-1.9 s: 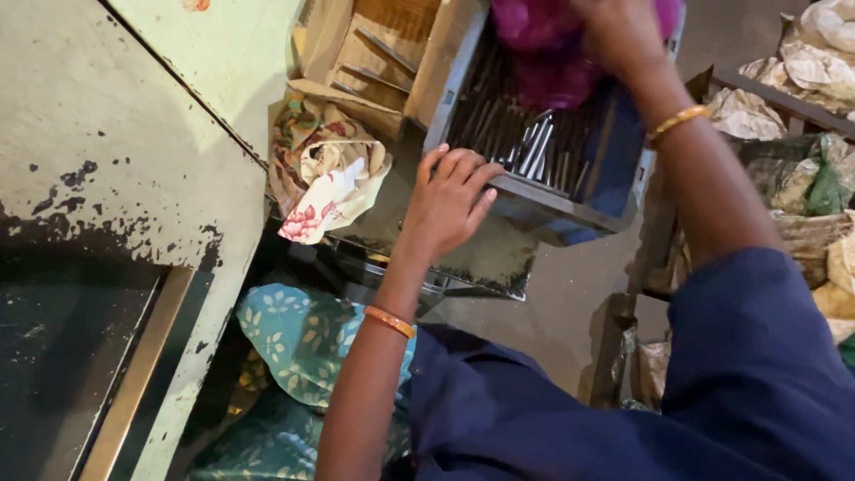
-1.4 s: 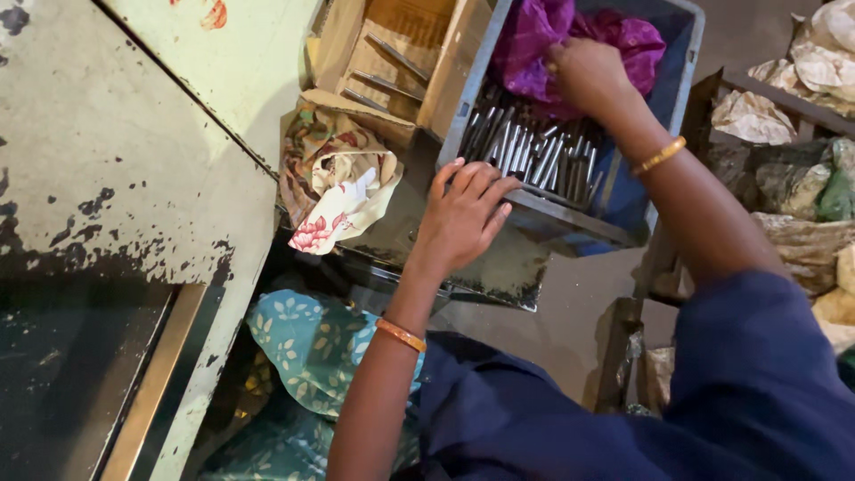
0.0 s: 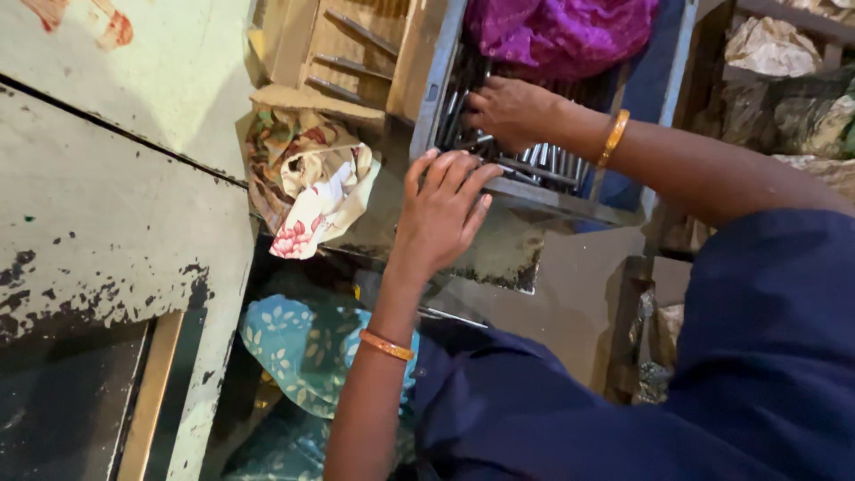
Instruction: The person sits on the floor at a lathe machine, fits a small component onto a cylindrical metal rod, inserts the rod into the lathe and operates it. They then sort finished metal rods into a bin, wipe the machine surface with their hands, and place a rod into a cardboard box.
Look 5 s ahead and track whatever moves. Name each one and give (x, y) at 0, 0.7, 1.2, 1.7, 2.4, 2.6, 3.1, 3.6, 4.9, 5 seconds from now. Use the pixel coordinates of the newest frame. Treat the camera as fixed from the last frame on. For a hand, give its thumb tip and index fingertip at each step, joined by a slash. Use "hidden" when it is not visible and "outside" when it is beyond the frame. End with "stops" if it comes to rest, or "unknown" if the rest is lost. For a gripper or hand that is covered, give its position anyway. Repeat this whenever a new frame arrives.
bunch of metal rods: hidden hidden hidden (518, 145) (520, 146) (527, 142) (607, 29) (386, 187) (381, 366) (385, 365)
left hand: (490, 199)/(494, 168) (489, 192)/(497, 162) (484, 191)/(495, 161) (483, 192)/(496, 160) (479, 195)/(499, 158) (481, 193)/(499, 156) (490, 184)/(493, 142) (293, 289)/(317, 213) (309, 371)/(341, 318) (300, 375)/(321, 321)
right hand: (499, 140)/(469, 120) (505, 140)/(476, 105) (501, 142)/(480, 110) (520, 149)/(497, 131) (507, 152)/(501, 134) (521, 148)/(526, 132) (598, 43)/(584, 44) (402, 193)/(364, 186) (371, 437)/(362, 405) (373, 437)/(363, 404)

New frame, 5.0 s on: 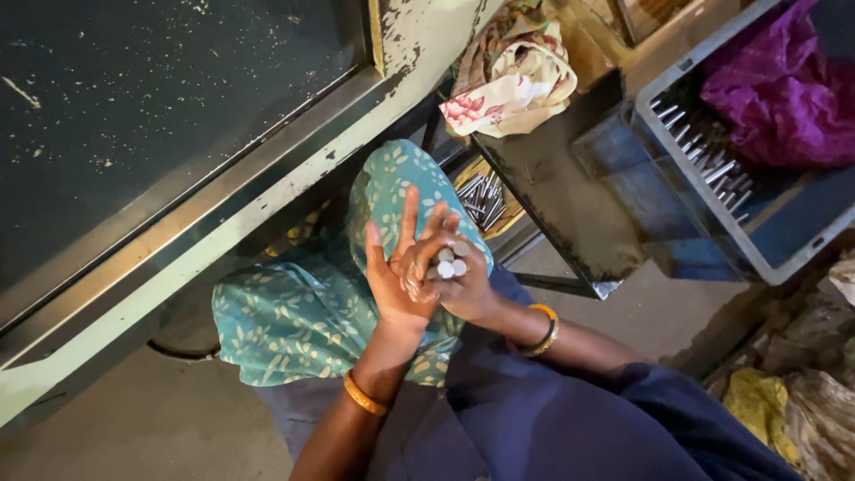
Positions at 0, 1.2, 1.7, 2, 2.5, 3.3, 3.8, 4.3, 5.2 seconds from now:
bunch of metal rods: (450, 263) (548, 183) (541, 185) (541, 162) (538, 159) (531, 129) stops
floral cloth rag: (513, 80) (513, 80) (505, 64) (504, 65) (508, 60) (517, 65) stops
steel rod: hidden hidden hidden hidden hidden (500, 140) (454, 132) (367, 177) (311, 225)
left hand: (370, 225)/(422, 195) (516, 121)/(526, 126) (479, 119)/(481, 103) (486, 123)/(507, 103) (500, 141)/(510, 119) (458, 160)/(466, 148) (336, 185)/(382, 155) (295, 254)/(330, 225) (269, 209)/(277, 192)
right hand: (419, 299)/(420, 274) (555, 176)/(534, 186) (540, 189)/(526, 190) (537, 171)/(528, 166) (536, 174)/(538, 163) (530, 142)/(533, 125) (494, 116)/(472, 101) (416, 140)/(382, 140) (292, 273)/(244, 237)

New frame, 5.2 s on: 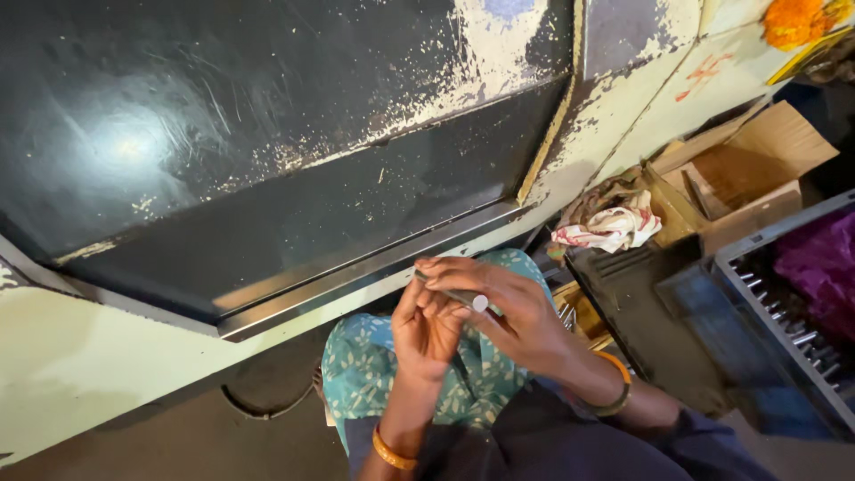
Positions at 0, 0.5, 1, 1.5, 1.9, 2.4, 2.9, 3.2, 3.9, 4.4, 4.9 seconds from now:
steel rod: (454, 291) (457, 287) (460, 312) (458, 326) (472, 297) (557, 96) (397, 16) (389, 22) outside outside outside
left hand: (411, 278)/(423, 267) (402, 275)/(426, 271) (401, 287)/(428, 292) (422, 302)/(455, 322) (414, 281)/(444, 266) (283, 145)/(293, 122) (285, 13)/outside (292, 25)/outside (296, 30)/outside (295, 32)/outside (306, 28)/outside
right hand: (452, 313)/(436, 278) (503, 306)/(475, 286) (527, 324)/(483, 321) (473, 349)/(464, 328) (472, 313)/(457, 296) (511, 96)/(494, 67) (395, 4)/outside (378, 29)/outside outside (431, 18)/outside (400, 34)/outside

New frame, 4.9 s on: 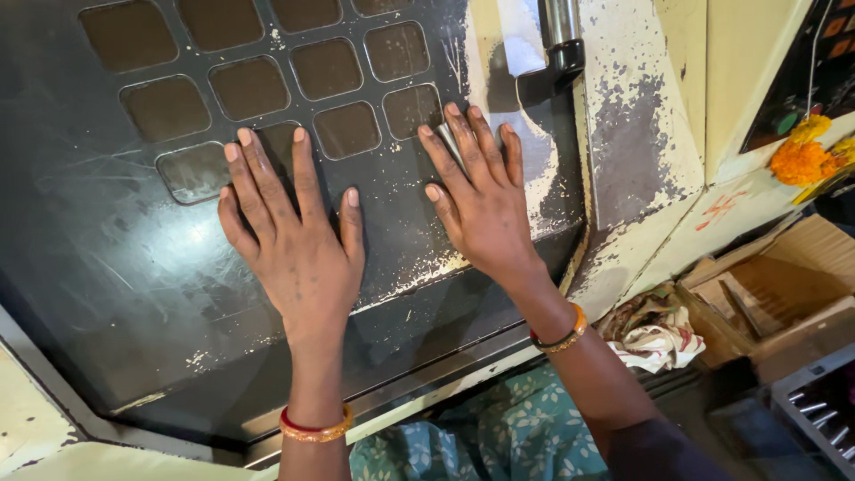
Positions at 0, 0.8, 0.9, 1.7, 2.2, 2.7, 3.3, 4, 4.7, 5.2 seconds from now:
left hand: (349, 188)/(297, 132) (363, 198)/(302, 141) stops

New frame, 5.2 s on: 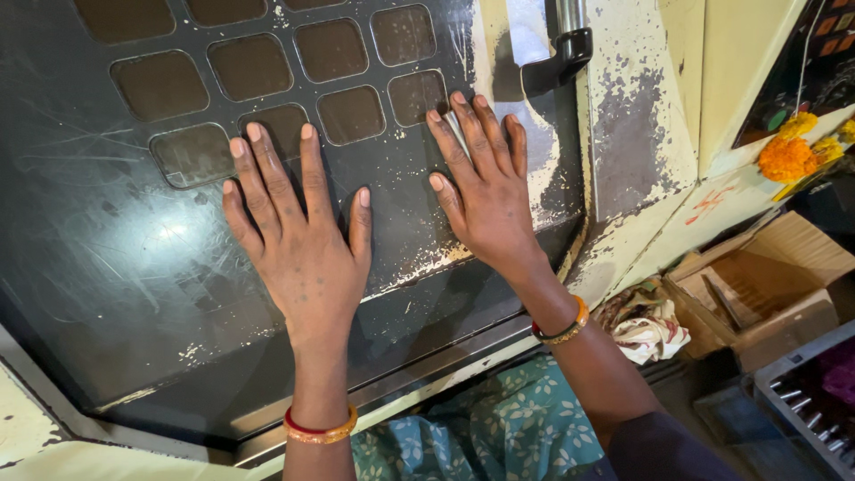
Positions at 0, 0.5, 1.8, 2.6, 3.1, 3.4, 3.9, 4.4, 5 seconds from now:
steel rod: (458, 134) (458, 134) (460, 138) (524, 325) (557, 408) (565, 370) (521, 354) (496, 317) (412, 314)
dark sliding lathe door: (343, 230) (343, 230) (343, 230) (343, 230) (343, 230) (315, 254) (225, 280) (174, 313) (134, 299)
right hand: (432, 172)/(434, 115) (433, 173)/(435, 115) (463, 167)/(443, 128) (523, 315)/(507, 310) (572, 416)/(540, 376) (563, 378)/(534, 344) (497, 363)/(493, 335) (507, 291)/(475, 301) (409, 301)/(390, 307)

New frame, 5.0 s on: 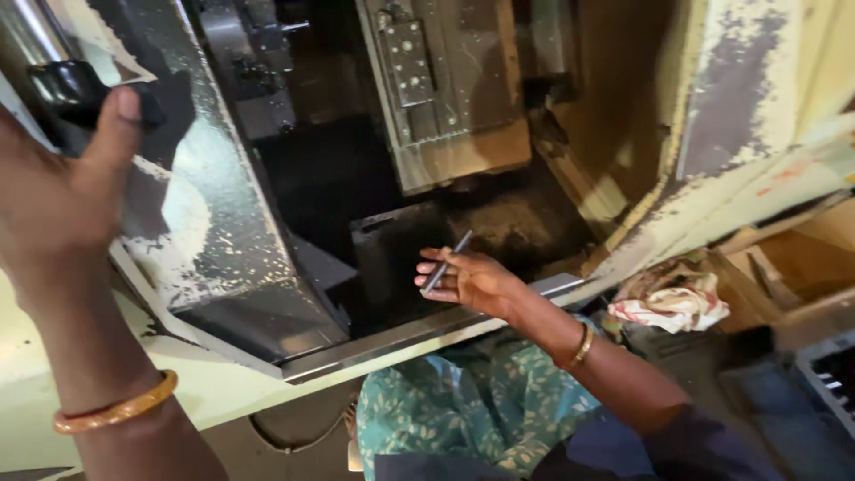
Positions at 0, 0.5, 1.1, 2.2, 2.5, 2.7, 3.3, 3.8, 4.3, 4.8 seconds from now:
steel rod: (446, 262) (356, 151) (333, 55) (334, 28) (335, 19) (335, 30) (330, 28) (329, 31) (326, 28) (303, 31)
dark sliding lathe door: (200, 214) (190, 186) stops
machined steel rod: (297, 25) (297, 25) (297, 25) hidden hidden hidden (323, 3) (307, 13) (372, 51) (323, 47)
left hand: (111, 145)/(58, 96) (129, 151)/outside (124, 173)/outside (128, 176)/outside (130, 173)/outside (129, 176)/outside (140, 164)/(5, 76) (130, 154)/(11, 73) (141, 148)/(19, 80) (118, 165)/(5, 100)
right hand: (445, 249)/(424, 253) (356, 152)/(349, 158) (325, 60)/(323, 41) unknown

